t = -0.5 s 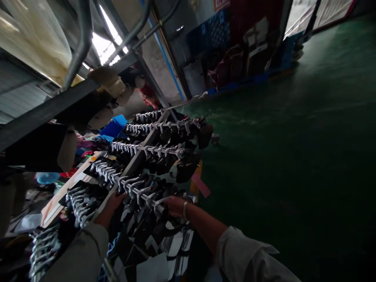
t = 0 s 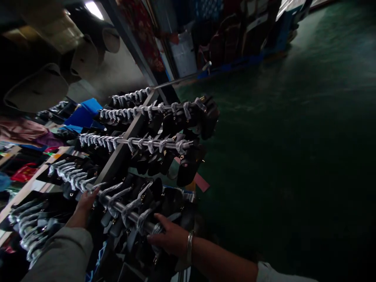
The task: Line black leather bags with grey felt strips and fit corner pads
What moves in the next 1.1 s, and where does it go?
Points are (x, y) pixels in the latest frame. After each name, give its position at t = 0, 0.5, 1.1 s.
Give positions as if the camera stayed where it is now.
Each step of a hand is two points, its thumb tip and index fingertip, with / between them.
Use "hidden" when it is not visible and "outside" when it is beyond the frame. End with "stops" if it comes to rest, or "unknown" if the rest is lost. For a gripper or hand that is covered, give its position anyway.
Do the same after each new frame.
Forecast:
bunch of black leather bags with grey-wrapped handles: (130, 211) (141, 215) (187, 235)
right hand: (146, 242)/(155, 216) (144, 242)/(156, 212) outside/(190, 237)

